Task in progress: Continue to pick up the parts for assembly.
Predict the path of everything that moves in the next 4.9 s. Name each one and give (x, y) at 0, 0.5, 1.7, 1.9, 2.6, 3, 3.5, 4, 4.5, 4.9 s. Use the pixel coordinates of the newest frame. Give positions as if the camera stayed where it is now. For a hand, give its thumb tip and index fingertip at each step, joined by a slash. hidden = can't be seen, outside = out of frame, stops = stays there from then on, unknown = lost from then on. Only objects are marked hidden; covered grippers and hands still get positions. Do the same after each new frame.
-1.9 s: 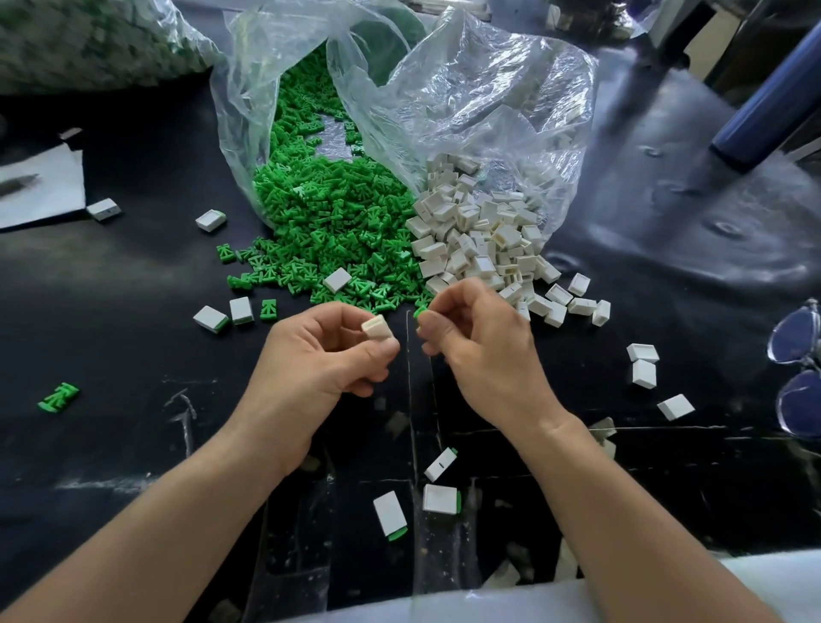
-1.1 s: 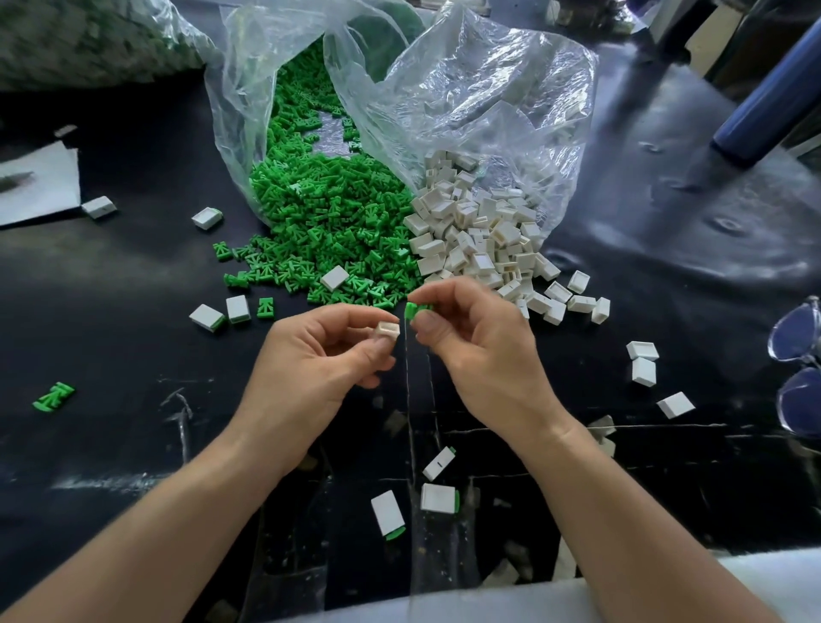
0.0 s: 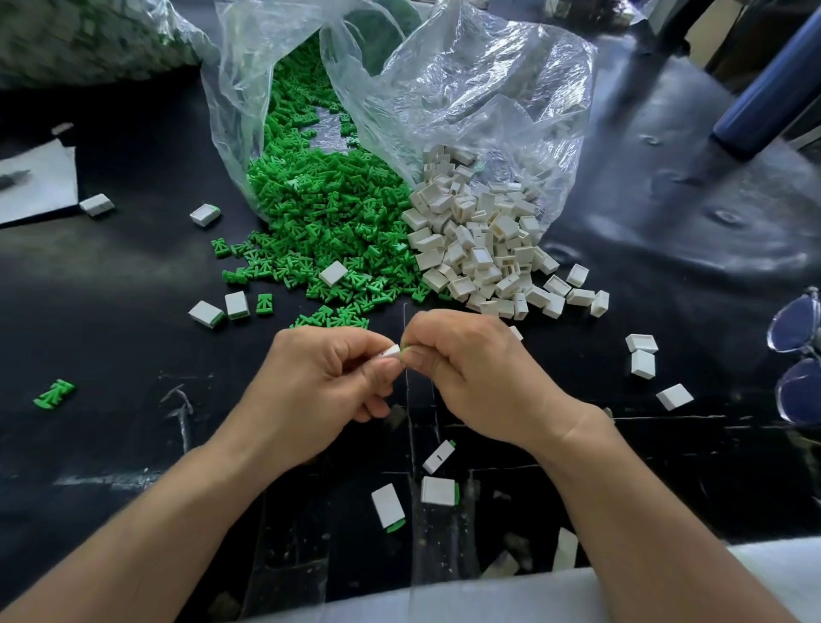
white plastic housing: (390, 351) (400, 324) (399, 343) (396, 346) hidden hidden hidden (398, 338) (401, 345) (424, 409)
green plastic clip: (400, 351) (416, 320) (399, 329) (394, 332) hidden hidden hidden (399, 326) (397, 327) (428, 370)
left hand: (395, 363)/(412, 373) (403, 341)/(416, 326) (396, 335)/(429, 317) (394, 344)/(429, 323) (414, 362)/(426, 331) (390, 353)/(423, 333) (387, 358)/(422, 338) (410, 347)/(422, 318) (405, 349)/(399, 322) (459, 398)/(445, 378)
right hand: (400, 347)/(407, 360) (442, 272)/(385, 348) (394, 302)/(384, 363) (397, 310)/(373, 368) (383, 325)/(350, 342) (379, 323)/(347, 340) (373, 324)/(350, 345) (408, 285)/(386, 361) (392, 315)/(391, 320) (458, 284)/(453, 264)

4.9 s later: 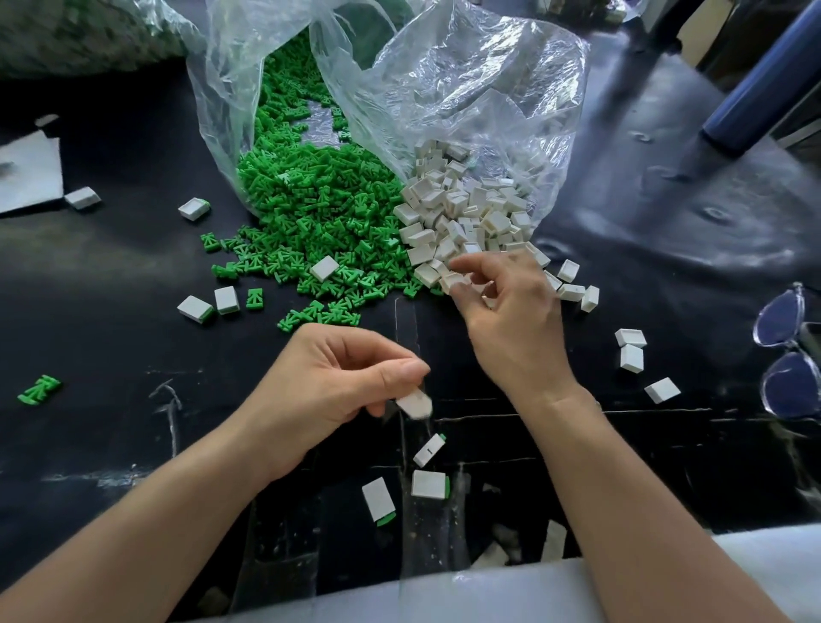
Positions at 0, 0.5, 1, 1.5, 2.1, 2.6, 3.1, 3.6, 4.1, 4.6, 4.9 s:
white plastic housing: (414, 403) (441, 422) stops
green plastic clip: (419, 364) (457, 417) stops
white plastic housing: (452, 280) (425, 289) (366, 330) (375, 335) (372, 329) (379, 327) (374, 330) (374, 330) (372, 324) (370, 333) (364, 326)
green plastic clip: hidden hidden hidden (422, 315) (390, 317) (394, 308) (390, 321) (391, 328) (388, 324) (385, 329) (384, 318)
left hand: (449, 392)/(435, 372) (386, 321)/(399, 311) (380, 337)/(383, 315) (385, 342)/(385, 326) (390, 336)/(383, 328) (392, 334)/(396, 321) (391, 337)/(389, 327) (389, 334)/(387, 330) (385, 333)/(385, 326) (394, 343)/(388, 334) (394, 338)/(405, 324)
right hand: (449, 279)/(444, 259) (404, 298)/(418, 274) (406, 306)/(410, 265) (401, 316)/(405, 299) (381, 318)/(379, 303) (390, 307)/(386, 294) (382, 317)/(381, 312) (387, 316)/(393, 337) (389, 312)/(398, 333) (384, 324)/(395, 339) (375, 317)/(392, 336)

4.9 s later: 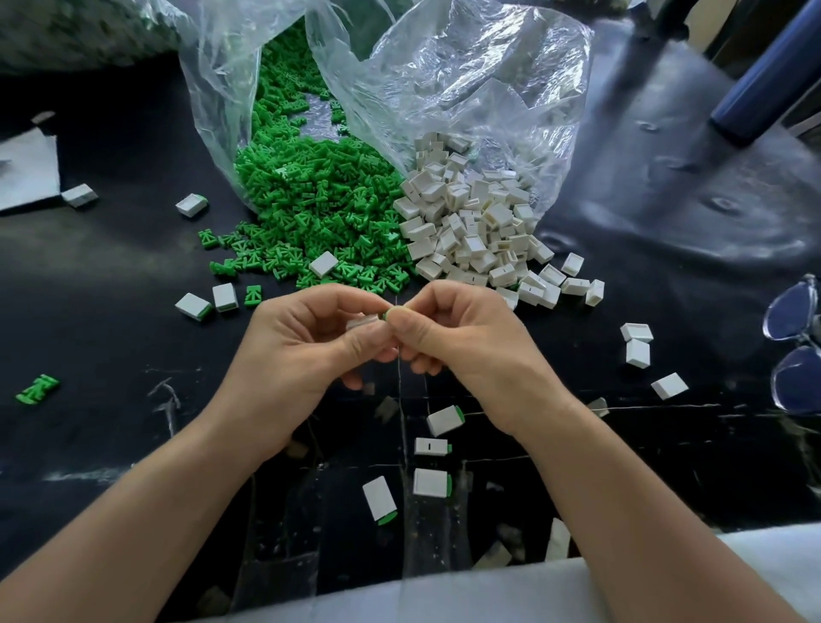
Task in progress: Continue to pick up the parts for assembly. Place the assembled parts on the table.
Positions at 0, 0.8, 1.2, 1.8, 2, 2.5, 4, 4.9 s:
white plastic housing: (363, 322) hidden hidden (378, 337) (381, 340) hidden (390, 335) (487, 525)
green plastic clip: (384, 315) hidden hidden (381, 327) (377, 327) hidden (397, 318) (487, 549)
left hand: (394, 335)/(405, 321) (398, 344)/(418, 326) (398, 337)/(416, 322) (376, 336)/(404, 329) (374, 339)/(402, 329) (383, 348)/(407, 336) (407, 346)/(409, 314) (427, 357)/(429, 340)
right hand: (375, 314)/(392, 333) (391, 298)/(363, 359) (381, 301)/(345, 373) (383, 306)/(367, 364) (383, 310)/(371, 369) (369, 316)/(339, 326) (422, 260)/(408, 326) (433, 300)/(443, 278)

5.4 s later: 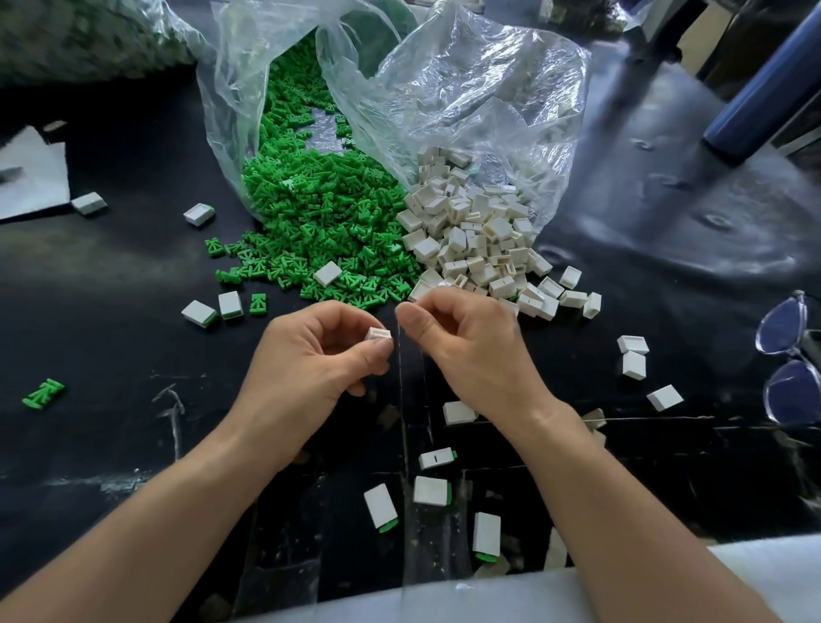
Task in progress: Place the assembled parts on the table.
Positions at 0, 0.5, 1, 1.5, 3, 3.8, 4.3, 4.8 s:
white plastic housing: (378, 335) (382, 340) (383, 338) (375, 334) (378, 336) (385, 361) (391, 330) (392, 337)
green plastic clip: (431, 311) (434, 316) (410, 348) (416, 345) (393, 333) (400, 330) stops
left hand: (399, 343)/(391, 339) (392, 348)/(399, 331) (386, 350)/(399, 328) (382, 347)/(388, 320) (394, 341)/(396, 329) (402, 376)/(407, 366) (399, 346)/(415, 330) (406, 360)/(430, 334)
right hand: (392, 307)/(402, 331) (420, 315)/(424, 290) (422, 291)/(417, 304) (400, 345)/(388, 326) (389, 330)/(380, 339) (388, 356)/(393, 372) (414, 290)/(351, 342) (379, 313)/(368, 363)

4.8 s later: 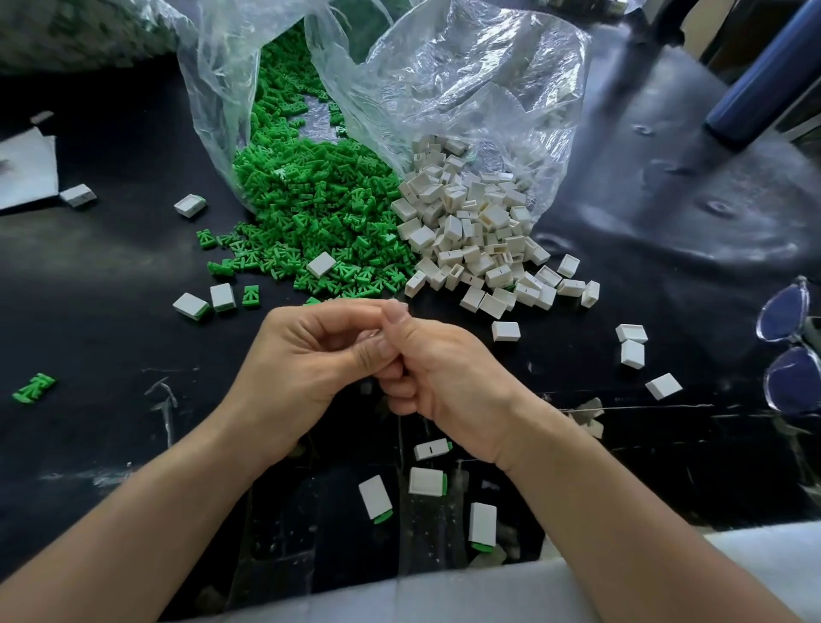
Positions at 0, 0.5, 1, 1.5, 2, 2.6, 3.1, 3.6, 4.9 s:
white plastic housing: (385, 327) (387, 334) (379, 349) hidden hidden hidden hidden (387, 333) (476, 471)
green plastic clip: (391, 318) (386, 319) hidden hidden hidden hidden hidden (392, 316) (478, 491)
white plastic housing: (414, 284) (414, 284) (414, 284) (414, 284) (414, 284) (414, 284) (414, 284) (414, 284) (381, 335)
left hand: (399, 350)/(423, 323) (382, 331)/(409, 313) (381, 339)/(414, 325) (392, 352)/(404, 337) (383, 354)/(402, 348) (388, 363)/(399, 352) (381, 360)/(402, 354) (400, 341)/(410, 315) (399, 347)/(399, 321)
right hand: (372, 303)/(361, 354) (378, 299)/(364, 346) (368, 318)/(363, 364) (366, 325)/(329, 332) (362, 332)/(363, 363) (360, 334)/(361, 363) (362, 334)/(360, 363) (389, 292)/(371, 346) (361, 301)/(379, 318)

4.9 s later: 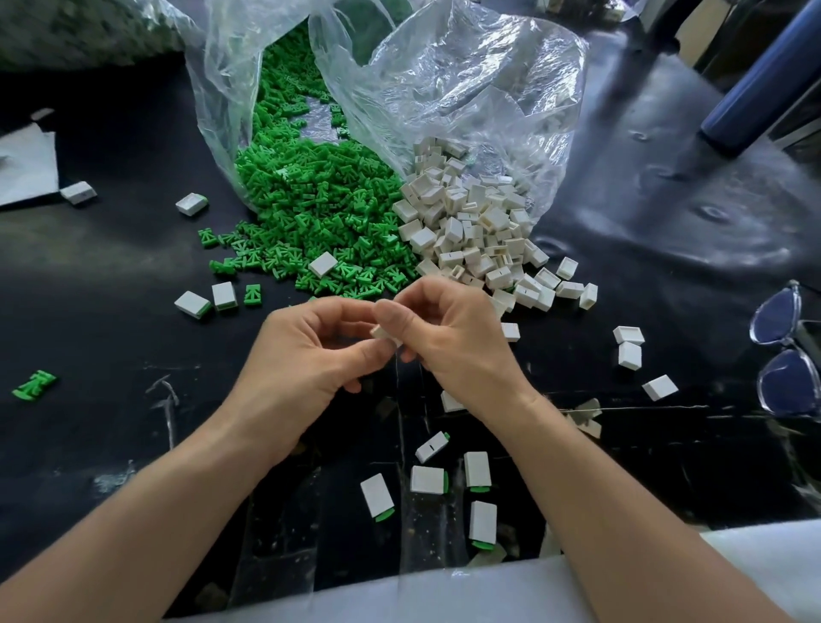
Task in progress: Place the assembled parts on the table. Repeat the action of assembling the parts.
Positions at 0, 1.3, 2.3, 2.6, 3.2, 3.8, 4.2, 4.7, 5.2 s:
white plastic housing: (384, 334) (383, 343) (372, 320) (372, 325) (374, 322) (376, 324) (373, 326) (377, 352) (375, 323)
green plastic clip: hidden (433, 304) (392, 307) (387, 319) (388, 316) (390, 313) (387, 324) (388, 349) (386, 318)
left hand: (402, 347)/(401, 320) (383, 333)/(386, 314) (388, 331)/(401, 310) (393, 337)/(391, 325) (386, 331)/(387, 318) (390, 333)/(390, 323) (390, 334)/(391, 326) (392, 362)/(391, 361) (396, 338)/(395, 327)
right hand: (364, 301)/(382, 317) (424, 305)/(415, 267) (389, 308)/(382, 296) (385, 314)/(377, 305) (398, 296)/(409, 295) (388, 306)/(391, 308) (385, 318)/(382, 332) (386, 341)/(394, 355) (378, 308)/(388, 343)

